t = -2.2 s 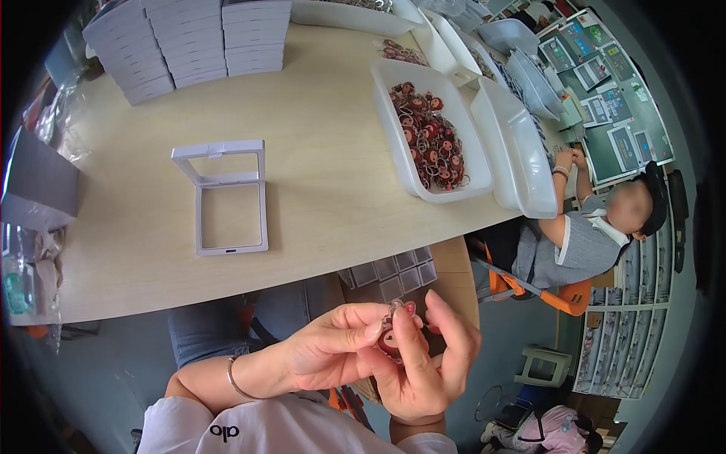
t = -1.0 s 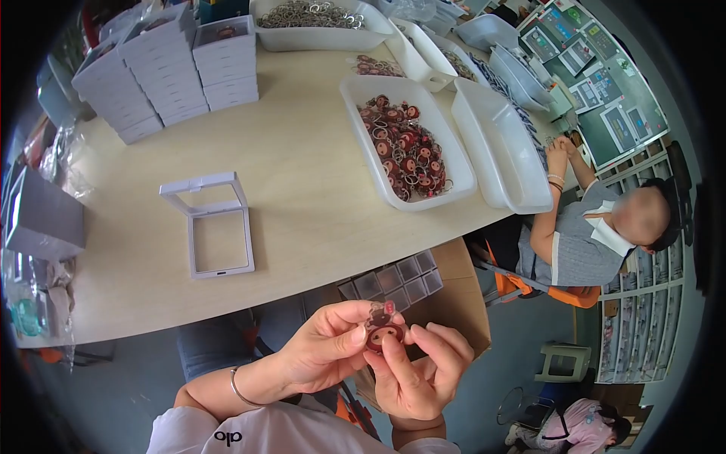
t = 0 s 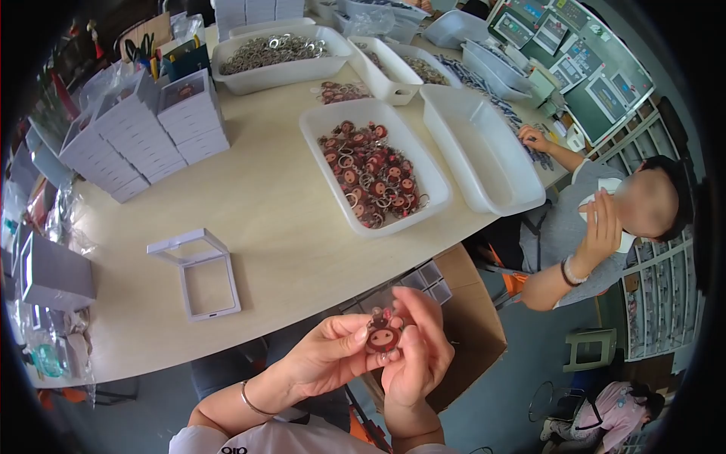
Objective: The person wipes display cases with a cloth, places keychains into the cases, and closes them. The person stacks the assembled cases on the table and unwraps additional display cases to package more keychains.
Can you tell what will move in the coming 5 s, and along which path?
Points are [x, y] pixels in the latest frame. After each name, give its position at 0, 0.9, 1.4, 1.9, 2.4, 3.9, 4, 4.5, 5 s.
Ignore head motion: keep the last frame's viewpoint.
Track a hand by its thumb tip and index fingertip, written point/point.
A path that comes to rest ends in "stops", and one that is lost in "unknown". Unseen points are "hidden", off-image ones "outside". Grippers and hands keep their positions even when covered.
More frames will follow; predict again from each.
red cartoon figure keychain: [383, 335] [494, 249] hidden hidden hidden hidden hidden hidden hidden
red cartoon figure keychain: hidden hidden hidden hidden [386, 182] [183, 374] [183, 372] [203, 365] [240, 353]
left hand: [357, 329]/[393, 319] [495, 262]/[497, 217] [529, 206]/[522, 183] [489, 217]/[490, 211] [276, 346]/[286, 337] [181, 384]/[155, 355] [179, 384]/[158, 354] [188, 363]/[196, 327] [220, 330]/[240, 344]
right hand: [408, 327]/[404, 293] [478, 335]/[470, 322] [492, 341]/[481, 330] [508, 313]/[490, 305] [385, 196]/[384, 178] [206, 397]/[201, 363] [207, 393]/[199, 364] [214, 395]/[208, 381] [249, 365]/[253, 353]

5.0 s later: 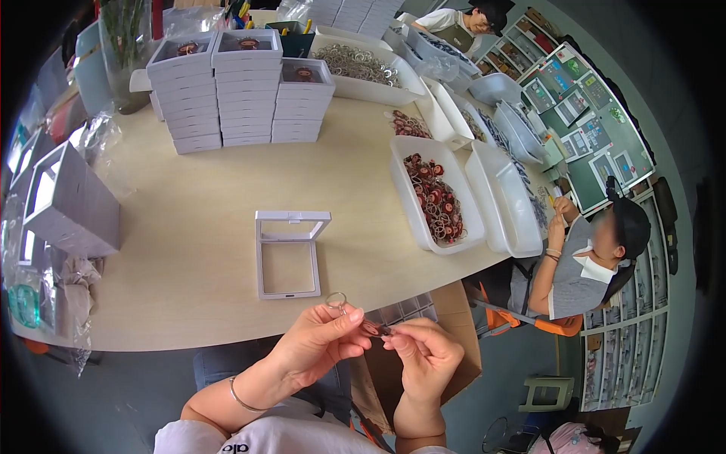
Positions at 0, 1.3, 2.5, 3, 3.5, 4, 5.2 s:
red cartoon figure keychain: [372, 328] [372, 304] [309, 256] [304, 252] [290, 256] stops
left hand: [350, 307]/[364, 321] [322, 299]/[324, 299] [265, 248]/[256, 248] [262, 251]/[253, 244] [260, 251]/[253, 245] [262, 250]/[251, 245] [262, 297]/[254, 226]
right hand: [387, 336]/[392, 326] [394, 306]/[389, 298] [327, 269]/[330, 264] [320, 265]/[323, 258] [300, 285]/[297, 273] [297, 286]/[294, 273] [286, 284]/[296, 261]

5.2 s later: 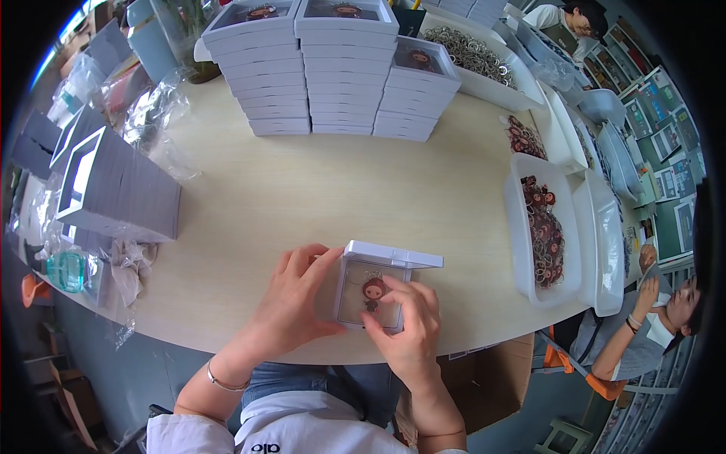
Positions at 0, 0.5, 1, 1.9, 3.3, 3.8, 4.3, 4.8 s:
white hinged display case: [374, 289] [376, 291] [375, 294] [376, 291] [251, 290] [93, 272] [431, 123] [426, 43]
red cartoon figure keychain: [373, 291] [374, 293] [374, 293] [376, 291] [250, 284] [93, 266] [435, 121] [426, 43]
left hand: [336, 327]/[343, 250] [336, 329]/[341, 251] [336, 329]/[341, 250] [352, 330]/[353, 261] [258, 345]/[195, 235] [126, 336]/[43, 228] [273, 331]/[198, 196] [252, 305]/[204, 217]
right hand: [368, 315]/[386, 299] [403, 319]/[428, 310] [400, 283]/[404, 235] [363, 373]/[375, 322] [444, 349]/[463, 314] [244, 359]/[217, 294] [445, 212]/[494, 62] [451, 82]/[438, 15]

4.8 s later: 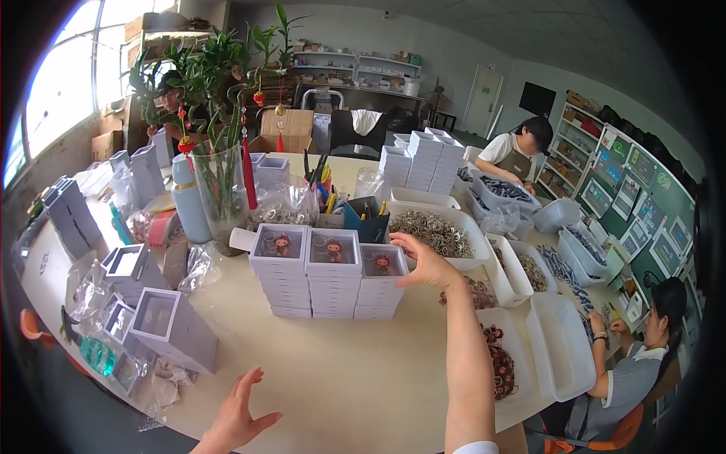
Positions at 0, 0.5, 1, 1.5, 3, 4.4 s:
white hinged display case: [155, 314] [155, 314] [172, 335] [313, 435] outside outside
left hand: [280, 419]/[257, 368] [216, 378]/[165, 344] [193, 374]/[125, 333] outside/[275, 396] [293, 425]/outside outside/[331, 436]
right hand: [397, 289]/[391, 236] [398, 276]/[411, 225] [332, 397]/[346, 347] outside/[358, 396] outside/[292, 419] outside/[347, 442]

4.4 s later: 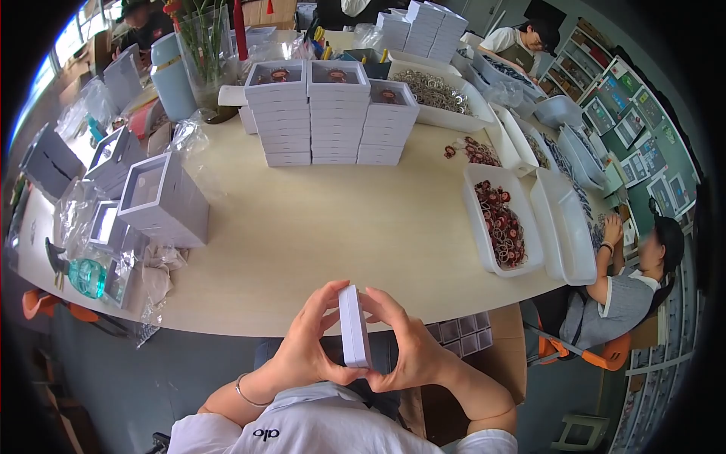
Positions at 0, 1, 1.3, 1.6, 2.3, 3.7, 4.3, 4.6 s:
white hinged display case: [354, 327] [360, 268] stops
red cartoon figure keychain: hidden hidden [489, 224] [502, 219] [372, 332] [383, 297] [381, 277] [379, 274]
left hand: [364, 375]/[346, 284] [343, 310]/[332, 246] [351, 304]/[332, 246] [302, 295]/[299, 290] [352, 333]/[367, 341] [338, 279]/[342, 282] [343, 260]/[335, 259] [340, 260]/[332, 259]
right hand: [364, 372]/[369, 285] [415, 229]/[409, 222] [496, 221]/[501, 219] [508, 216]/[506, 218] [364, 325]/[357, 313] [389, 319]/[398, 307] [386, 293]/[394, 284] [384, 291]/[392, 282]

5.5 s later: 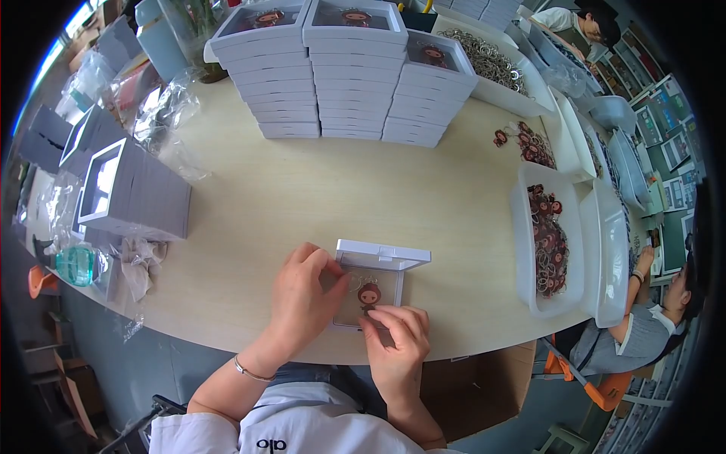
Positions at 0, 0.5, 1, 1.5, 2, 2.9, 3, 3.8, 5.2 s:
white hinged display case: [371, 288] [371, 288] [370, 291] [369, 291] [368, 291] [368, 305] [367, 299] [440, 39] [449, 35]
red cartoon figure keychain: [369, 295] [369, 295] [369, 295] [368, 294] [367, 295] [370, 300] [369, 294] [440, 42] [441, 36]
left hand: [343, 279]/[332, 276] [344, 280]/[331, 276] [335, 337]/[326, 259] [333, 337]/[330, 257] [331, 338]/[328, 256] [343, 353]/[326, 259] [342, 356]/[313, 256] [340, 329]/[313, 263] [143, 311]/[113, 286]
right hand: [362, 322]/[373, 313] [361, 322]/[373, 312] [368, 323]/[397, 289] [360, 321]/[384, 289] [400, 315]/[433, 294] [361, 350]/[384, 286] [370, 333]/[388, 255] [450, 87]/[442, 15] [286, 63]/outside

